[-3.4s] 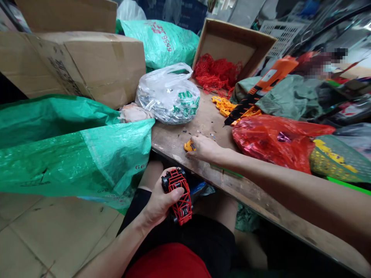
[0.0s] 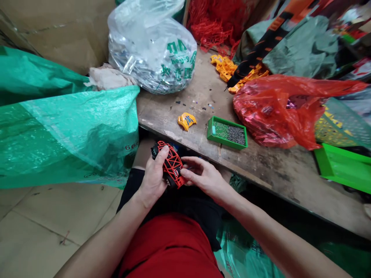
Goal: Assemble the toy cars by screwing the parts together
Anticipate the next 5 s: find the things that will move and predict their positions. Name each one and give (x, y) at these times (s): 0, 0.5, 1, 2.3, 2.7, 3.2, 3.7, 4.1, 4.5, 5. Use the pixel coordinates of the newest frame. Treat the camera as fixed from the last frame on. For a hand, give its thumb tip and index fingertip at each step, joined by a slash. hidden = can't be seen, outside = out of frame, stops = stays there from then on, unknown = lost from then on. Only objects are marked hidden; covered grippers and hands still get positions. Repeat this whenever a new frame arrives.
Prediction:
red and black toy car chassis: (171, 164) (170, 162) (176, 172) (173, 174) (170, 176) (171, 171) (180, 173) (186, 176) (195, 179) (196, 177)
yellow toy car hood: (187, 120) (187, 120) (187, 120) (187, 120) (185, 120) (185, 130) (194, 161) (203, 167) (206, 169) (209, 169)
left hand: (169, 146)/(170, 151) (164, 143)/(171, 149) (173, 151)/(181, 157) (173, 157)/(176, 158) (168, 157)/(173, 163) (170, 155)/(173, 157) (192, 173)/(186, 169) (203, 179)/(187, 179) (200, 185)/(190, 182) (198, 183)/(190, 181)
right hand: (178, 171)/(178, 160) (177, 172)/(178, 171) (186, 169)/(189, 161) (168, 151)/(170, 151) (181, 125)/(183, 115) (180, 134)/(185, 128) (189, 170)/(194, 152) (202, 179)/(202, 156) (206, 182)/(204, 159) (207, 178)/(206, 158)

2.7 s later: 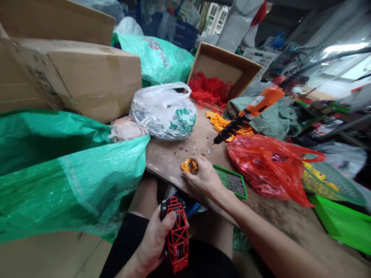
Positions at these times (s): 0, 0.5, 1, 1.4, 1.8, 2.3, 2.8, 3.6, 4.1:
red and black toy car chassis: (176, 233) (177, 227) (187, 231) (194, 234) (203, 239) (204, 237) stops
yellow toy car hood: (189, 166) (191, 180) (201, 216) (211, 226) (213, 229) (216, 228) (214, 227) stops
left hand: (176, 210)/(179, 214) (177, 207)/(178, 208) (201, 233)/(193, 224) (212, 242)/(194, 240) (208, 248)/(198, 244) (206, 244)/(198, 242) (203, 243)/(198, 240) (201, 241)/(198, 232) (204, 240)/(197, 234)
right hand: (186, 170)/(188, 161) (188, 187)/(191, 177) (198, 229)/(201, 206) (213, 243)/(209, 212) (216, 248)/(211, 215) (218, 243)/(213, 214) (215, 239)/(211, 214) (214, 240)/(209, 214) (213, 242)/(209, 215)

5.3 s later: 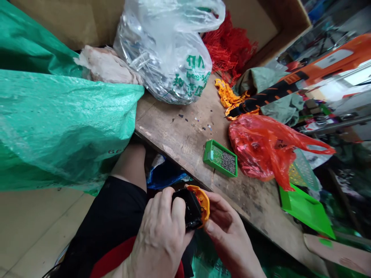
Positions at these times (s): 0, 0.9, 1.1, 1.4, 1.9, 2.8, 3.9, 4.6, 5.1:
red and black toy car chassis: (188, 209) (183, 214) (180, 215) (180, 217) (177, 219) (177, 253) (173, 273) (173, 264) (172, 259)
yellow toy car hood: (202, 202) (193, 207) (191, 208) (191, 209) (191, 215) (204, 263) (184, 230) (182, 227) (180, 225)
left hand: (181, 212)/(182, 207) (166, 219)/(177, 214) (161, 222)/(173, 213) (160, 225)/(173, 215) (161, 228)/(177, 221) (172, 261)/(178, 253) (194, 255)/(188, 225) (190, 251)/(188, 220) (188, 243)/(185, 217)
right hand: (202, 223)/(199, 194) (198, 226)/(190, 202) (196, 226)/(186, 202) (192, 229)/(183, 203) (199, 232)/(189, 213) outside/(195, 263) (186, 245)/(183, 224) (175, 236)/(179, 223) (177, 235)/(178, 221)

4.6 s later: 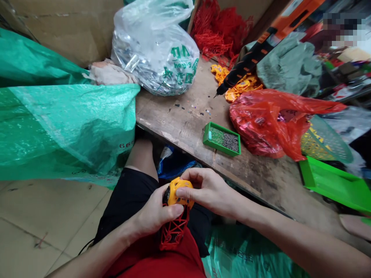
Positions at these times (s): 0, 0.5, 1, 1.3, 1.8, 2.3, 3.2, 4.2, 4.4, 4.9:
red and black toy car chassis: (174, 221) (175, 219) (173, 216) (172, 210) (176, 206) (180, 211) (197, 226) (179, 191) (189, 196) (193, 190)
yellow toy car hood: (181, 193) (179, 192) (176, 189) (174, 181) (178, 176) (188, 185) (216, 230) (190, 187) (191, 175) (193, 165)
orange electric screwdriver: (267, 42) (267, 42) (267, 42) (267, 42) (267, 42) (267, 42) (267, 42) (267, 42) (267, 42) outside
left hand: (187, 208)/(189, 192) (185, 203)/(187, 190) (181, 198)/(184, 190) (178, 186)/(182, 190) (182, 180)/(186, 189) (196, 195)/(191, 188) (209, 238)/(195, 223) (189, 193)/(187, 190) (198, 179)/(192, 175) (200, 168)/(198, 180)
right hand: (172, 196)/(179, 191) (173, 195)/(177, 188) (176, 200)/(173, 187) (175, 192)/(170, 178) (180, 183)/(176, 168) (183, 193)/(186, 183) (206, 247)/(212, 191) (235, 171)/(232, 164) (275, 113)/(303, 94) (253, 33)/(257, 40)

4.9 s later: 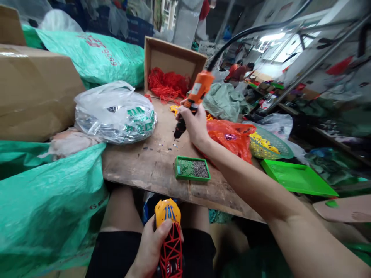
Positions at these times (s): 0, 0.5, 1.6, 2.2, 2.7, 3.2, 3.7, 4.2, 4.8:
red and black toy car chassis: (171, 246) (173, 237) (175, 228) (174, 226) (176, 232) stops
yellow toy car hood: (168, 212) (171, 207) (172, 204) (171, 203) (173, 203) stops
orange electric screwdriver: (193, 102) (211, 134) (209, 136) (207, 136) (225, 147) (224, 190) (222, 190) (223, 185) (222, 149)
left hand: (172, 215)/(177, 228) (174, 207)/(181, 222) (174, 205)/(184, 221) (174, 204)/(183, 218) (176, 203)/(183, 216) (178, 204)/(183, 217) (178, 205)/(182, 216) (178, 206)/(180, 211) (179, 204)/(183, 215)
right hand: (177, 105)/(183, 106) (197, 135)/(200, 134) (195, 134)/(198, 139) (196, 135)/(199, 139) (206, 144)/(212, 154) (208, 187)/(207, 187) (203, 188)/(204, 189) (199, 181)/(204, 192) (205, 146)/(210, 149)

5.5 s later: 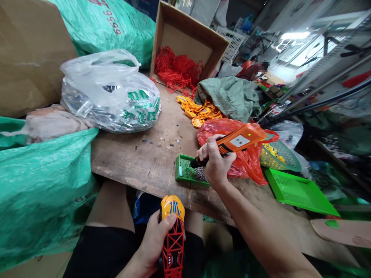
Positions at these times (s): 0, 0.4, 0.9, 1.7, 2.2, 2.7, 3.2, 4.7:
orange electric screwdriver: (228, 144) (228, 145) (226, 145) (250, 234) (235, 228) (234, 223) (230, 219) (237, 185)
left hand: (177, 210)/(180, 223) (176, 210)/(180, 223) (176, 210)/(179, 222) (179, 212)/(178, 218) (181, 214)/(178, 216) (181, 214)/(178, 216) (180, 214)/(179, 215) (177, 211)/(179, 219)
right hand: (209, 136)/(212, 140) (209, 138)/(212, 142) (208, 136)/(211, 141) (211, 210)/(213, 215) (193, 211)/(196, 214) (191, 207)/(194, 212) (184, 203)/(190, 212) (199, 172)/(203, 180)

